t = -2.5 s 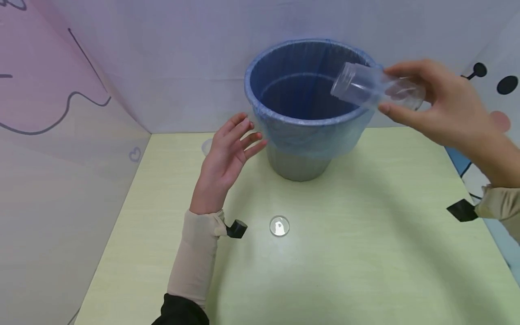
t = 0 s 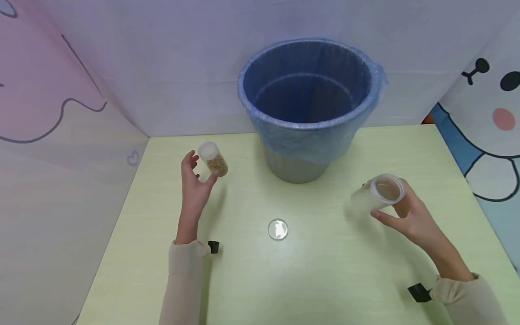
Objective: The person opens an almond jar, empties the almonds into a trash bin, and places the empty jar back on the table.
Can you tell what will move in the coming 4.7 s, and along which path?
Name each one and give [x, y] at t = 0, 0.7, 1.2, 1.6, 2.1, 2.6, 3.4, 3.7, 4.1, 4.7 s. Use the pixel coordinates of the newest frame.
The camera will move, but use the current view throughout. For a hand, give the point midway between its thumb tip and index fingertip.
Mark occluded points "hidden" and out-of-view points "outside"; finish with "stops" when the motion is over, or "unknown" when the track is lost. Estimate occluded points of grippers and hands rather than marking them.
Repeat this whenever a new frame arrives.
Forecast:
empty clear plastic jar: [377, 195] [371, 211] [367, 216] stops
small clear jar of nuts: [215, 162] [216, 163] [215, 163] [214, 162] [215, 164] [217, 166] [221, 173] [223, 174] [234, 176] [248, 181]
translucent white screw cap: [208, 151] [209, 151] [208, 152] [208, 151] [210, 153] [213, 155] [222, 157] [226, 156] [244, 161] [262, 172]
left hand: [203, 161] [205, 159] [208, 159] [213, 160] [216, 161] [219, 164] [222, 169] [226, 170] [239, 173] [253, 180]
right hand: [373, 196] [369, 213] [366, 218] [362, 220] [361, 221] [370, 224] [373, 248] [361, 256] [345, 252] [307, 217]

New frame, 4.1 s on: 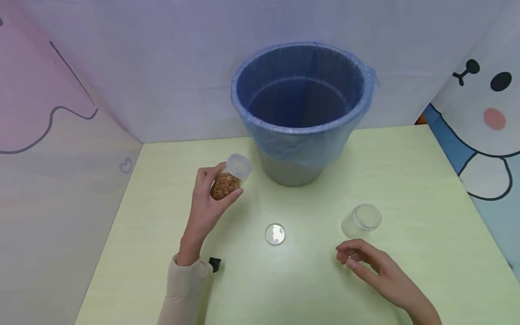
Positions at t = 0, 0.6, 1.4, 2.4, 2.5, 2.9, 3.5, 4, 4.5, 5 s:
small clear jar of nuts: [229, 181] [244, 185] [262, 190] [266, 195] [266, 196] [264, 199] [266, 206] [264, 215] [261, 204] [261, 202]
translucent white screw cap: [239, 166] [258, 176] [279, 186] [283, 191] [282, 192] [281, 193] [283, 199] [283, 209] [279, 197] [278, 198]
left hand: [235, 177] [249, 185] [266, 190] [267, 195] [267, 196] [267, 200] [270, 207] [272, 218] [267, 207] [264, 203]
right hand: [342, 255] [304, 221] [286, 188] [279, 193] [278, 193] [276, 196] [279, 200] [276, 209] [275, 197] [275, 200]

